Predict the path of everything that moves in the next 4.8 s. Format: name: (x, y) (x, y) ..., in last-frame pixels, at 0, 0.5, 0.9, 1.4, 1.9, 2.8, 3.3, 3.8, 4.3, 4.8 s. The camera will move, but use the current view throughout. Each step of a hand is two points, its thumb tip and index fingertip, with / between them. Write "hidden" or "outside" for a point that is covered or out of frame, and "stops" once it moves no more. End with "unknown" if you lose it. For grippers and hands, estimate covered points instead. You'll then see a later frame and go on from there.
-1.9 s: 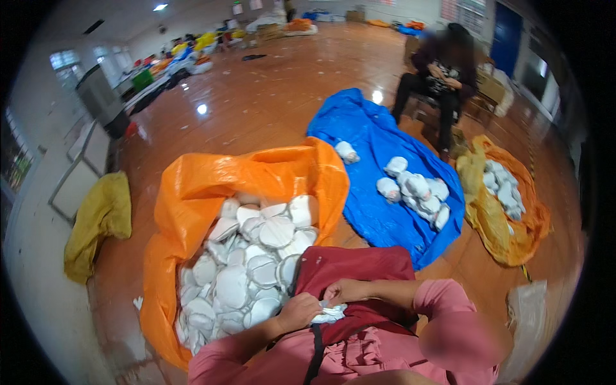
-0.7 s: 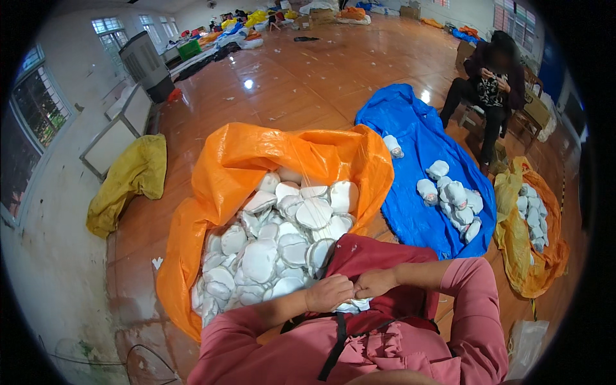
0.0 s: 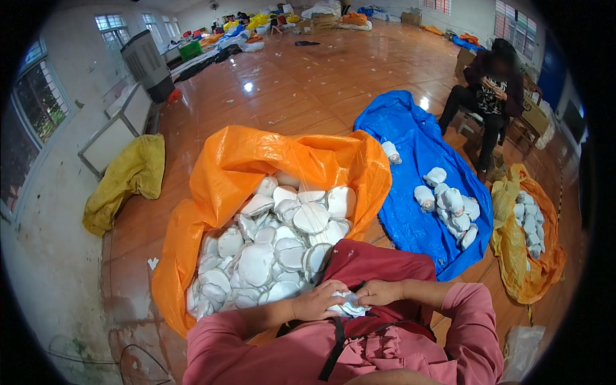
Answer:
white and grey plush toy skin: (348, 305) (350, 306) (346, 304) (352, 305) (351, 303) (348, 292) (350, 258) (348, 269) (348, 283) (353, 282)
left hand: (336, 313)/(343, 302) (338, 306)/(348, 297) (345, 309)/(353, 286) (348, 315)/(357, 295) (347, 314)/(352, 297) (342, 283)/(349, 267) (347, 271)/(357, 263) (349, 295)/(361, 274) (338, 298)/(363, 268) (349, 292)/(364, 266)
right hand: (356, 304)/(356, 307) (350, 303)/(351, 296) (355, 299)/(355, 295) (363, 300)/(364, 299) (357, 296)/(357, 297) (350, 277)/(355, 284) (372, 260)/(366, 265) (360, 266)/(361, 271) (356, 278)/(357, 277) (361, 278)/(367, 280)

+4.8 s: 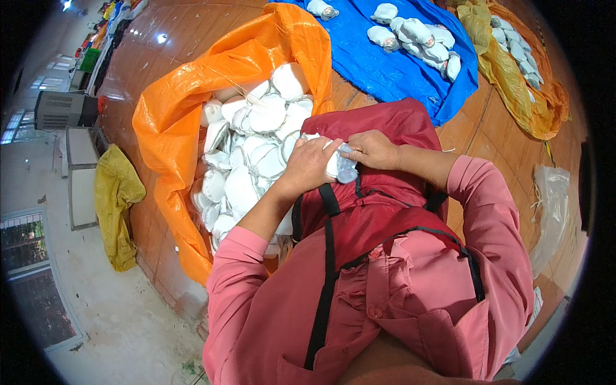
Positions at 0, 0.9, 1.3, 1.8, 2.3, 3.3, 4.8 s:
white and grey plush toy skin: (338, 165) (335, 149) (328, 142) (328, 145) (334, 153) (333, 158) (339, 160)
left hand: (339, 177)/(340, 142) (335, 158)/(323, 134) (331, 155)/(315, 132) (327, 155)/(317, 137) (332, 166)/(322, 149) (342, 166)/(320, 156) (334, 162)/(329, 156)
right hand: (344, 157)/(353, 155) (337, 126)/(341, 139) (337, 148)/(352, 152) (336, 147)/(341, 168) (347, 144)/(351, 168) (351, 142)/(352, 164) (339, 142)/(341, 142)

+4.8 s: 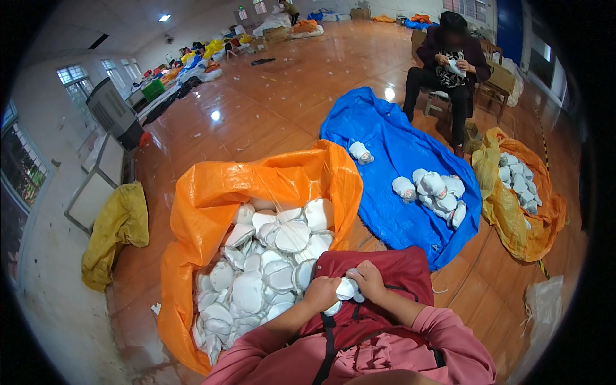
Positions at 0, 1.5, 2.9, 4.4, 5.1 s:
white and grey plush toy skin: (345, 290) (344, 285) (347, 279) stops
left hand: (339, 291)/(337, 284) (345, 287)/(333, 284) (350, 289)/(337, 264) (347, 289)/(345, 266) (342, 285)/(344, 267)

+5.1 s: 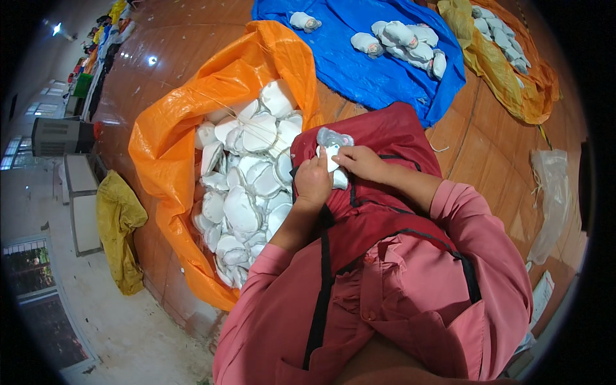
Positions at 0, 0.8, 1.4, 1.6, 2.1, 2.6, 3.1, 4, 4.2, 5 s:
white and grey plush toy skin: (332, 158) (333, 167) (330, 176) (330, 180) (330, 190) (331, 192) (334, 193) (333, 193) (331, 193) (326, 193)
left hand: (328, 168)/(322, 147) (335, 171)/(323, 151) (329, 180)/(321, 161) (331, 183)/(315, 171) (334, 197)/(319, 199) (338, 204)/(328, 206) (339, 201)/(325, 202) (330, 204)/(318, 203) (327, 199)/(315, 198) (317, 176)/(317, 190)
right hand: (335, 158)/(340, 158) (325, 140)/(327, 144) (320, 152)/(322, 146) (318, 156)/(319, 146) (317, 169)/(318, 166) (323, 169)/(324, 167) (323, 182)/(323, 166) (334, 172)/(339, 170) (337, 174)/(327, 174) (331, 179)/(324, 167)

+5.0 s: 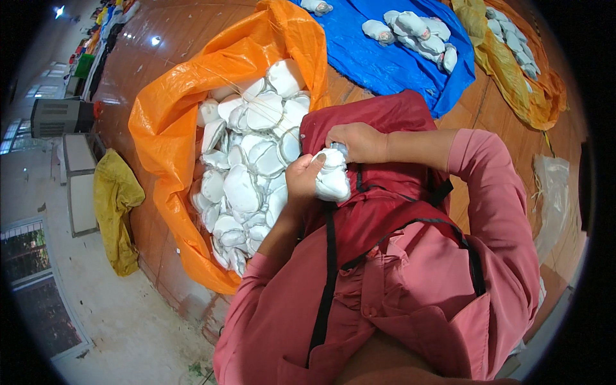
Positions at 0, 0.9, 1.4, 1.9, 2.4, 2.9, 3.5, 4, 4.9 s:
white and grey plush toy skin: (332, 174) (331, 186) (331, 188) (333, 188) (336, 189) (331, 187) (326, 179) (326, 166) (331, 159)
left hand: (324, 157)/(323, 171) (337, 178)/(327, 161) (338, 187)/(323, 168) (336, 192)/(319, 182) (335, 189)/(323, 183) (328, 186)/(320, 176) (329, 177)/(311, 166) (329, 170)/(303, 148) (330, 154)/(315, 133)
right hand: (338, 161)/(331, 148) (340, 168)/(330, 159) (337, 173)/(325, 163) (341, 185)/(324, 178) (335, 180)/(325, 177) (317, 168)/(318, 171) (310, 146)/(307, 157) (303, 131)/(300, 139) (323, 117)/(318, 124)

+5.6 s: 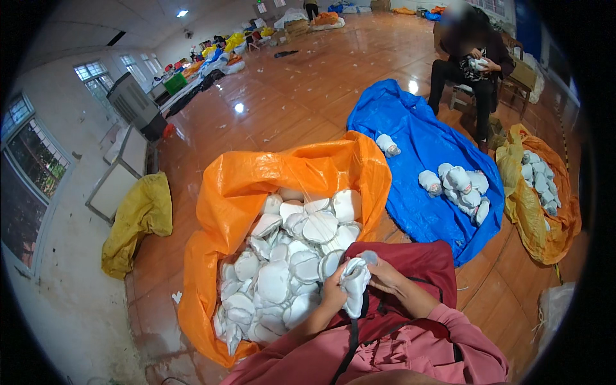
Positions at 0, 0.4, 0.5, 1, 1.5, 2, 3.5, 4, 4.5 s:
white and grey plush toy skin: (356, 283) (350, 295) (349, 294) (355, 293) (347, 301) (344, 306) (346, 314) (358, 313) (362, 308)
left hand: (355, 280)/(352, 261) (350, 293)/(347, 274) (347, 293)/(346, 275) (350, 294)/(352, 275) (344, 289)/(345, 286) (346, 302)/(346, 288) (344, 308)/(340, 305) (360, 324)/(366, 306) (365, 322)/(370, 291)
right hand: (366, 263)/(357, 258) (358, 288)/(353, 282) (356, 290)/(351, 282) (356, 288)/(351, 280) (355, 293)/(350, 283) (354, 300)/(346, 288) (354, 310)/(350, 297) (366, 311)/(359, 306) (370, 304)/(364, 299)

